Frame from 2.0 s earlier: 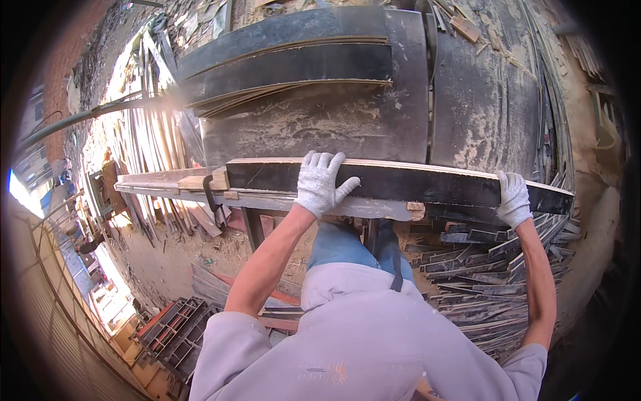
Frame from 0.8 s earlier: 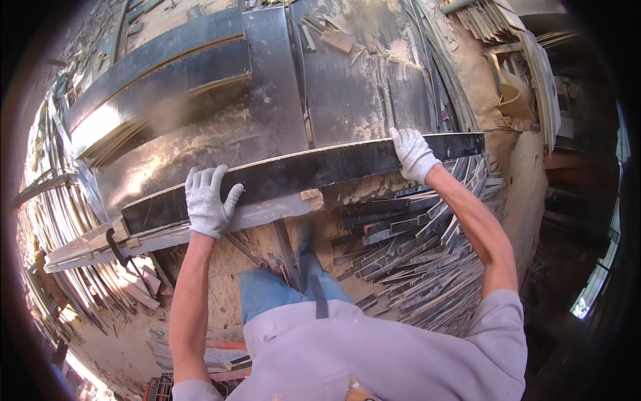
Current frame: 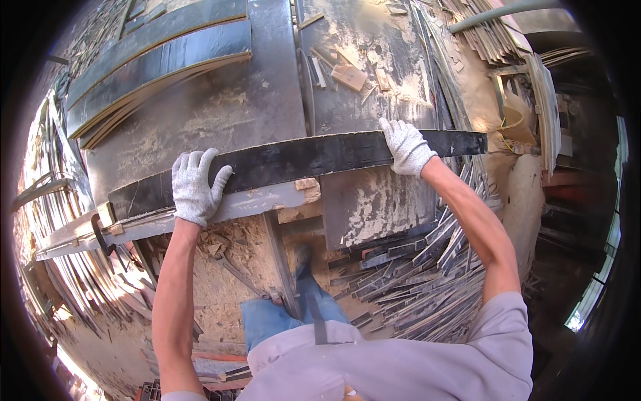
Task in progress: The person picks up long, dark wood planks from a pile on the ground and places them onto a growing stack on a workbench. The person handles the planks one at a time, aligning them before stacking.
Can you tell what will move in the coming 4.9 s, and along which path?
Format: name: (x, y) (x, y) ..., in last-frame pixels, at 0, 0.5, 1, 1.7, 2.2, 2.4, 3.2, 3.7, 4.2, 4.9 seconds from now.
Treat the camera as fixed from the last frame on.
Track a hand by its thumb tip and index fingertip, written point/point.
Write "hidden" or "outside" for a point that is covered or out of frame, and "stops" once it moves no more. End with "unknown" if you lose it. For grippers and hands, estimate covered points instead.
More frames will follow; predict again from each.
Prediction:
dark plywood plank bundle: (215, 172) (217, 170) (215, 172) (198, 174) (206, 252) (230, 334) (132, 313) stops
dark plywood plank bundle: hidden hidden hidden (416, 194) (411, 267) (406, 290) (338, 320) (283, 330) (300, 319) (269, 332)
sliding saw table with fence: (200, 122) (200, 116) (197, 113) (195, 111) (203, 180) (219, 264) stops
left hand: (226, 168)/(213, 151) (225, 163)/(212, 147) (224, 159)/(212, 144) (233, 154)/(214, 139) (244, 267)/(232, 229) (251, 323)/(239, 286) (220, 318)/(182, 274) (193, 332)/(182, 312) (269, 336)/(256, 314) (239, 343)/(225, 323)
right hand: (396, 157)/(385, 120) (396, 155)/(384, 116) (395, 147)/(384, 112) (408, 203)/(413, 174) (403, 298)/(421, 266) (398, 316)/(417, 283) (320, 325)/(316, 301) (353, 306)/(382, 271) (405, 266)/(402, 262) (377, 281)/(368, 282)

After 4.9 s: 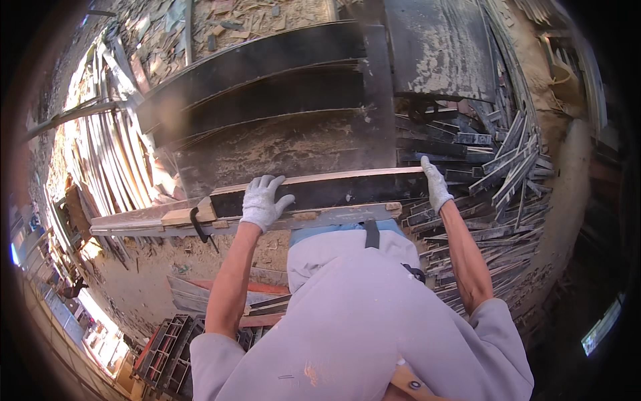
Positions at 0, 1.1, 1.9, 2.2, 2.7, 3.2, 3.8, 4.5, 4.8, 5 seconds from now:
dark plywood plank bundle: (320, 191) (326, 176) (325, 158) (325, 159) (327, 156) (325, 152) (315, 168) (349, 204) (360, 215) (325, 221)
small plywood offcuts: hidden hidden hidden hidden hidden hidden (470, 232) (448, 233) (527, 318) hidden
sliding saw table with fence: (280, 145) (284, 127) (280, 103) (282, 102) (282, 96) (280, 94) (275, 100) (300, 167) stops
left hand: (291, 198)/(281, 178) (331, 179)/(319, 163) (333, 164)/(318, 151) (332, 164)/(317, 151) (332, 160)/(316, 147) (330, 154)/(313, 142) (336, 161)/(315, 142) (448, 242)/(453, 208) (347, 211)/(337, 172) (317, 229)/(308, 198)
right hand: (424, 157)/(415, 163) (415, 183)/(436, 141) (426, 150)/(424, 123) (428, 151)/(426, 125) (428, 147)/(427, 123) (425, 145)/(427, 119) (463, 248)/(459, 228) (448, 247)/(451, 221) (521, 323)/(518, 314) (525, 312)/(520, 305)

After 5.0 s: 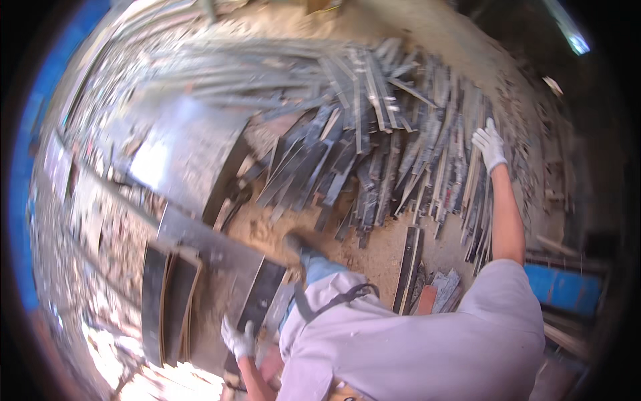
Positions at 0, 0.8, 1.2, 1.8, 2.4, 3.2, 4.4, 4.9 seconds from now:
dark plywood plank bundle: (254, 313) (237, 318) (176, 324) (170, 324) (172, 340) hidden hidden hidden
left hand: (251, 322)/(226, 313) (245, 330)/(218, 316) (191, 324)/(163, 324) (166, 333)/(169, 320) (294, 384)/(295, 377) outside outside outside
right hand: (487, 122)/(482, 126) (244, 245)/(256, 246) (189, 232)/(201, 226) (184, 227)/(191, 216) (226, 343)/(230, 340) outside/(264, 397) outside outside

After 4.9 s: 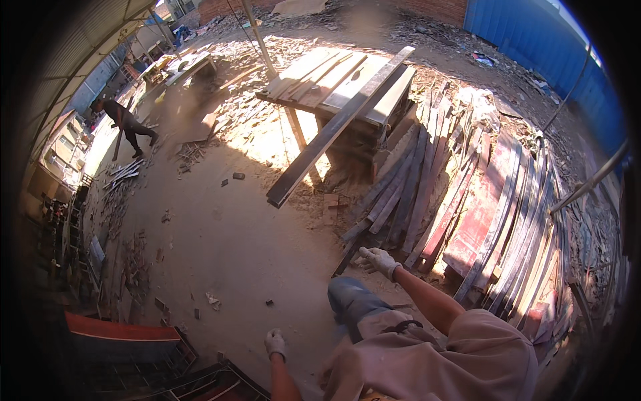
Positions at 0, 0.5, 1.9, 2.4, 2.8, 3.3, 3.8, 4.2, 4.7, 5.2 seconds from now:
long dark plywood plank bundle: (346, 116) (350, 137) (323, 192) (412, 211) (481, 305) (523, 369) (543, 394) hidden hidden hidden
left hand: (280, 331)/(280, 330) (254, 242)/(248, 238) unknown
right hand: (360, 247)/(361, 256) (308, 180)/(314, 199) (296, 210)/(277, 209) (358, 263)/(341, 242) (442, 323)/(434, 298) (515, 378)/(520, 357) unknown

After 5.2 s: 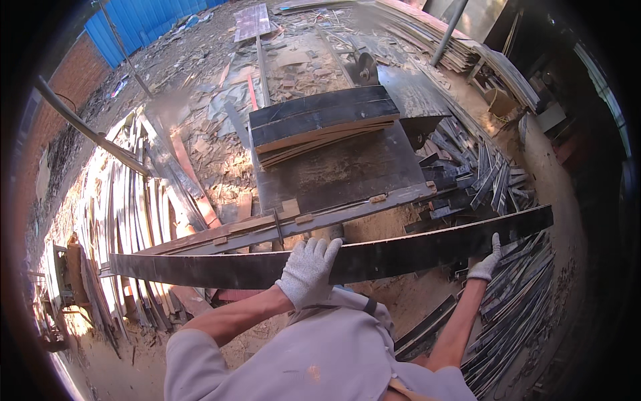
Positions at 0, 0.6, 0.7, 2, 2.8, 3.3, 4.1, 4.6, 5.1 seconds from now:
long dark plywood plank bundle: (335, 265) (363, 186) (365, 184) (367, 184) (364, 185) (363, 185) (331, 204) (335, 193) (334, 188)
left hand: (330, 277)/(336, 241) (337, 195)/(339, 169) (335, 196)/(336, 168) (359, 200)/(359, 174) (361, 202)/(359, 179) (360, 203)/(358, 180) (357, 200)/(357, 182) (332, 214)/(329, 186) (332, 213)/(327, 187)
right hand: (496, 234)/(487, 229) (494, 159)/(484, 161) (489, 157)/(479, 160) (444, 155)/(433, 171) (437, 155)/(431, 172) (435, 155)/(424, 176) (431, 165)/(425, 178) (425, 160)/(413, 179) (416, 160)/(417, 171)

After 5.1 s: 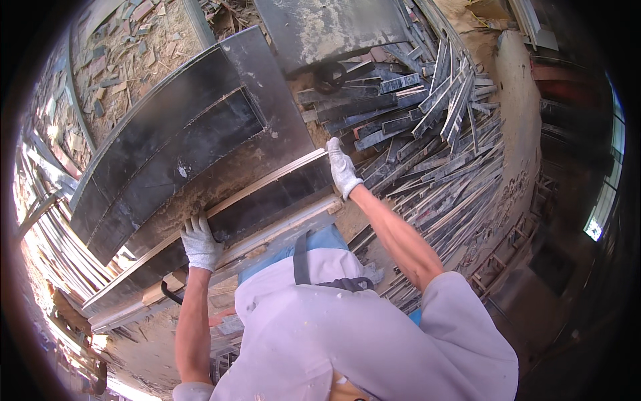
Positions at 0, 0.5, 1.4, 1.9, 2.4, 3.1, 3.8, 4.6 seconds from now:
long dark plywood plank bundle: (205, 236) (200, 237) (196, 231) (199, 219) (196, 221) (194, 217) stops
sliding saw table with fence: (200, 190) (200, 190) (187, 165) (180, 154) (176, 144) (158, 140) stops
left hand: (218, 238)/(200, 211) (220, 233)/(198, 205) (222, 216)/(192, 192) (215, 213)/(184, 193) (211, 210)/(178, 193) (205, 207)/(168, 191) (200, 205)/(164, 190) (201, 201)/(165, 186)
right hand: (322, 147)/(328, 140) (292, 192)/(270, 164) (285, 178)/(263, 150) (276, 181)/(254, 149) (273, 177)/(253, 148) (267, 179)/(244, 152) (260, 171)/(237, 149) (260, 172)/(239, 149)

